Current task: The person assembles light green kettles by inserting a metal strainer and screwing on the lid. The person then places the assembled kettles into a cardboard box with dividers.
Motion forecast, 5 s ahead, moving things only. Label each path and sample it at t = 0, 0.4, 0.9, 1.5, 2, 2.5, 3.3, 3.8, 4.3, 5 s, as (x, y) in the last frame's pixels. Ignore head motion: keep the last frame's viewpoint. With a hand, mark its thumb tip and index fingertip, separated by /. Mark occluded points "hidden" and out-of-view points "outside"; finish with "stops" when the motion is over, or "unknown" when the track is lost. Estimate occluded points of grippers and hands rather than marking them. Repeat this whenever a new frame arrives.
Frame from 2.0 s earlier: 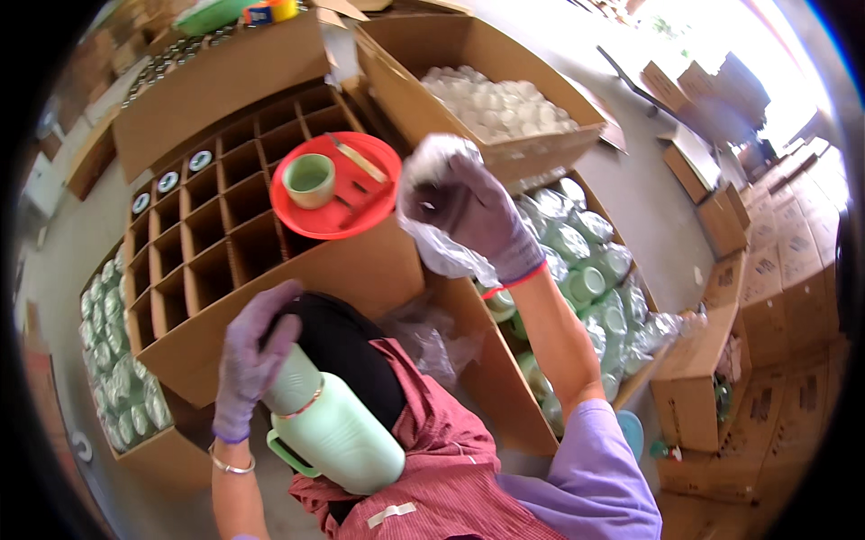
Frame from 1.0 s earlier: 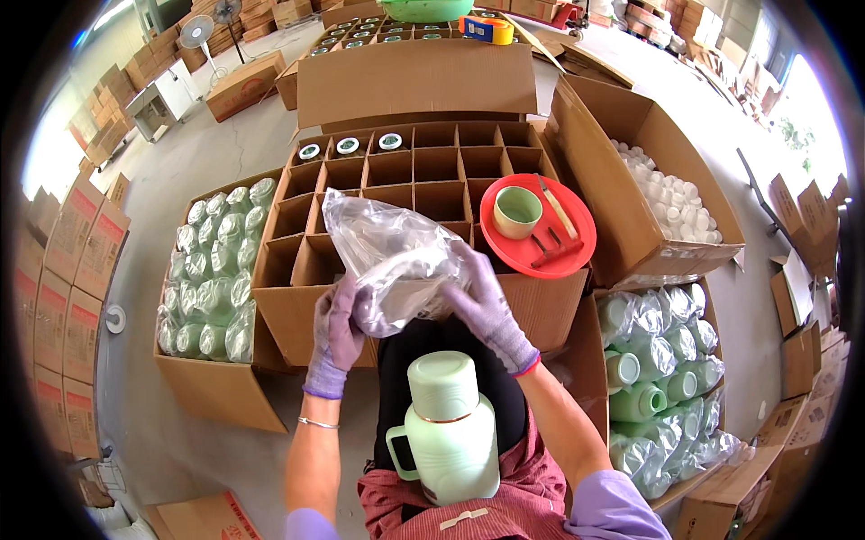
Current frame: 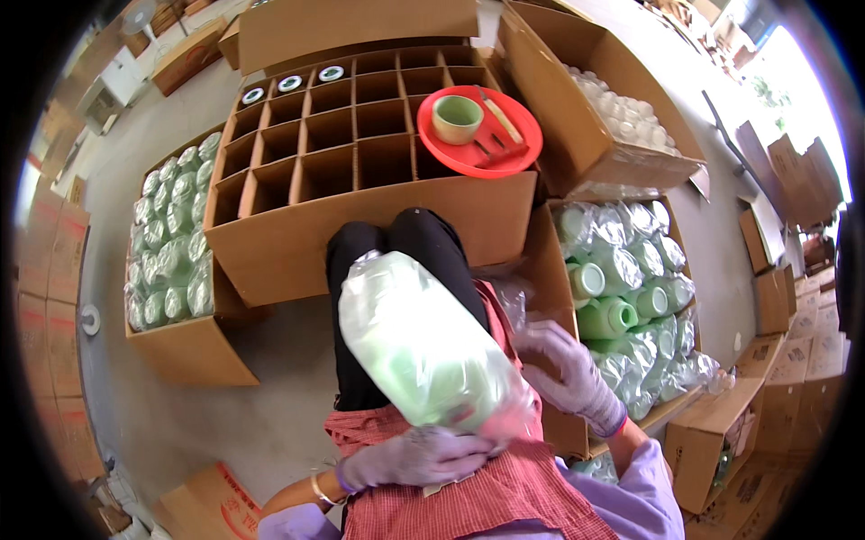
light green kettle: (426, 354) (533, 342) (613, 313) (595, 321) stops
clear plastic bag: (430, 344) (563, 317) (625, 298) (601, 315) stops
light green kettle: (605, 319) (605, 319) (605, 319) (605, 319) (622, 310) (606, 229) (304, 227) (304, 260) (309, 254) (314, 251)
wooden-handled knife: (500, 117) (500, 117) (500, 117) (500, 117) (500, 117) (500, 117) (500, 117) (482, 112) (492, 101) (402, 260)
left hand: (475, 467)/(496, 451) (539, 476)/(555, 458) (489, 386)/(501, 374) (490, 375)/(502, 370) (491, 376)/(503, 367) (580, 322)/(545, 198) (337, 300)/(283, 201) (330, 318)/(289, 218) (357, 299)/(323, 232) (372, 301)/(354, 247)
right hand: (521, 385)/(512, 349) (556, 339)/(565, 341) (604, 341)/(616, 324) (585, 357)/(585, 354) (619, 330)/(625, 323) (564, 302)/(610, 231) (504, 172)/(497, 157) (489, 155)/(487, 149) (493, 126)/(492, 103) (425, 285)/(400, 252)

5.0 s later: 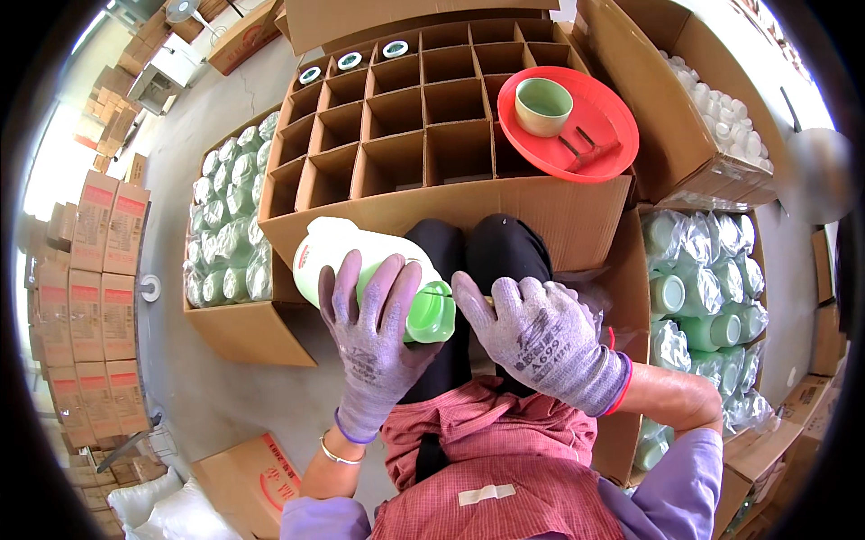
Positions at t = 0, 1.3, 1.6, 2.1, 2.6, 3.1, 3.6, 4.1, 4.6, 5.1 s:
light green kettle: (365, 274) (363, 293) (365, 297) (363, 294) (361, 292) (361, 293) (362, 291) (345, 287) (466, 314) (472, 356)
wooden-handled knife: (466, 297) (460, 404) (433, 406) (436, 412) (406, 374) (456, 404) (457, 418) (610, 158) (573, 112) (573, 112)
round green kettle base with black center: hidden hidden hidden hidden hidden hidden hidden hidden (448, 244) (459, 309)
left hand: (432, 321)/(413, 269) (430, 348)/(390, 338) (429, 345)/(374, 336) (416, 330)/(374, 324) (424, 338)/(370, 328) (416, 329)/(369, 316) (418, 331)/(377, 319) (374, 326)/(292, 290) (356, 347)/(389, 316) (410, 293)/(436, 271)
right hand: (492, 315)/(467, 275) (431, 386)/(415, 414) (417, 381)/(385, 407) (410, 362)/(389, 391) (396, 393)/(418, 371) (419, 376)/(429, 371) (409, 391)/(425, 381) (592, 132)/(599, 142) (466, 280)/(469, 261) (489, 366)/(485, 339)

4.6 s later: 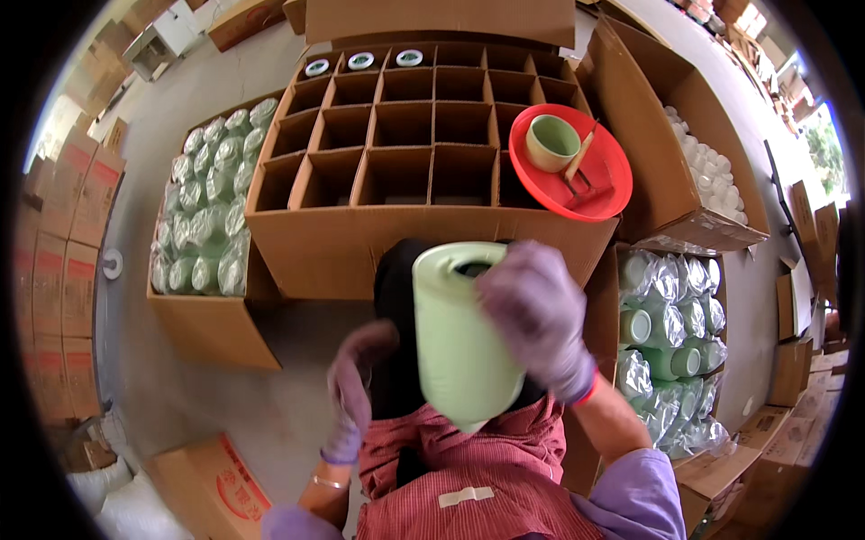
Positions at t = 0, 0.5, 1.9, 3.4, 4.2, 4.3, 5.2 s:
light green kettle: (466, 335) (463, 374) (461, 369) (461, 369) (376, 419) (360, 404) (398, 336)
round green kettle base with black center: (462, 267) (464, 331) (479, 214) (458, 129) stops
silver glass liner: (409, 58) (409, 58) (409, 58) (419, 228) (379, 391) (376, 406) hidden
left hand: (351, 360)/(379, 330) (412, 310)/(435, 289) (453, 283)/(470, 246) (353, 198)/(405, 186) (333, 417)/(332, 392) (342, 416)/(335, 391) (368, 327)/(358, 284)
right hand: (479, 304)/(486, 286) (492, 386)/(489, 361) (501, 207)/(479, 183) (514, 307)/(465, 227) (435, 438)/(404, 374) (419, 451)/(367, 368) (497, 398)/(491, 357)

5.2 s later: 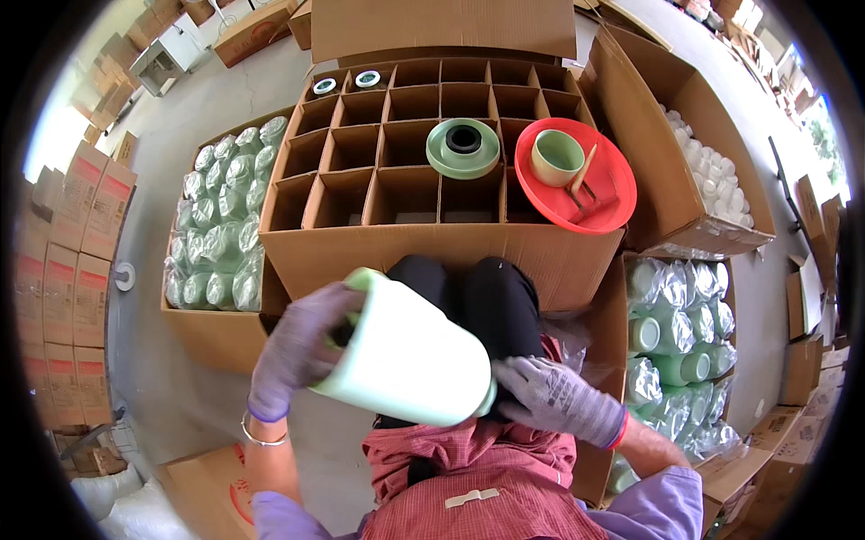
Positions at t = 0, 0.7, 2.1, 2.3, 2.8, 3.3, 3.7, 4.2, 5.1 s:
light green kettle: (406, 354) (457, 380) (506, 422) (502, 446) (523, 371) (514, 368) (473, 335) (405, 329) (398, 350)
red two-pronged wrench: (593, 207) (593, 207) (593, 207) (593, 207) (593, 207) (593, 207) (593, 207) (586, 198) (499, 339)
round green kettle base with black center: (462, 147) (413, 211) (559, 408) (557, 447) (595, 364) (576, 338) (523, 313) (436, 303) (447, 344)
left hand: (376, 346)/(366, 305) (365, 207)/(424, 187) (467, 381)/(470, 373) (480, 385)/(490, 390) (487, 369)/(496, 348) (467, 335)/(477, 332) (381, 303)/(397, 294) (351, 288)/(366, 301) (389, 317)/(393, 317)
right hand: (504, 409)/(497, 369) (430, 235)/(419, 175) (560, 433)/(586, 389) (540, 465)/(531, 417) (574, 352)/(571, 304) (590, 344)/(566, 282) (563, 258)/(561, 228) (586, 198)/(575, 187) (492, 351)/(489, 347)

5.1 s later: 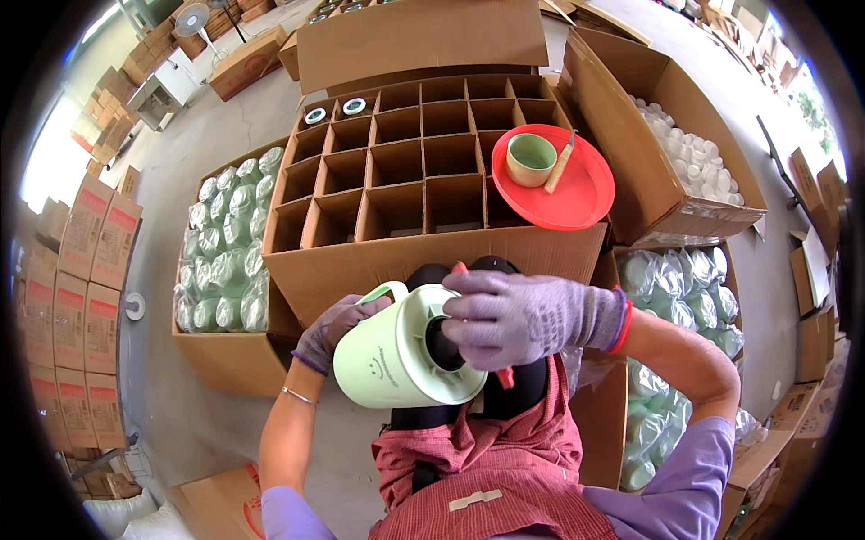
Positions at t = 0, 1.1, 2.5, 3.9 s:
light green kettle: (399, 351) (444, 383) (386, 288) (468, 312)
red two-pronged wrench: (487, 331) (583, 204) stops
round green kettle base with black center: (443, 343) (442, 328) (290, 260) (401, 264)
light green cup lid: (703, 354) (703, 354) (703, 354) (555, 366)
left hand: (390, 321)/(394, 322) (389, 378)/(406, 334) (394, 352)/(393, 332) (425, 358)/(433, 338)
right hand: (483, 345)/(478, 339) (617, 158)/(615, 156) (542, 300)/(565, 242) (561, 401)/(588, 362)

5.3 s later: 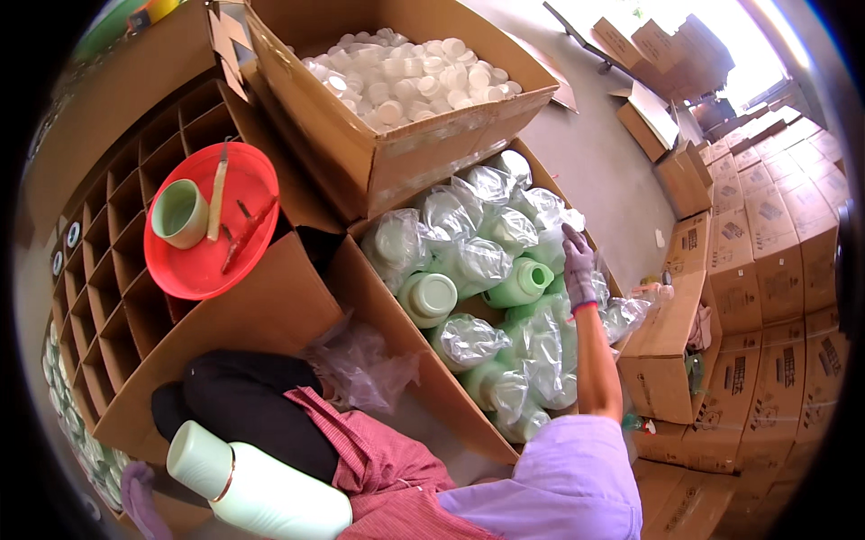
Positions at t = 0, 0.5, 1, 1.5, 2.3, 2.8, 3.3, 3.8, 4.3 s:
light green kettle: (270, 494) (270, 494) (270, 494) (270, 494) (461, 379) (524, 294) (513, 317) (509, 304) hidden
light green cup lid: (200, 459) (200, 459) (200, 459) (200, 459) (455, 295) (558, 278) (511, 302) (515, 305) hidden
clear plastic bag: (557, 232) (186, 192) (135, 328) (240, 434) (466, 351) (532, 290) (515, 313) (510, 300) hidden
light green kettle: (519, 283) (519, 283) (519, 283) (519, 283) (519, 283) (519, 283) (519, 283) (539, 273) outside
left hand: (134, 476)/(135, 461) (221, 414)/(124, 317) (125, 396)/(116, 373) (257, 536)/(246, 503) (413, 538)/(424, 506) (346, 481)/(367, 462) (353, 471)/(378, 463) (362, 479)/(382, 465) (443, 505)/(355, 417)

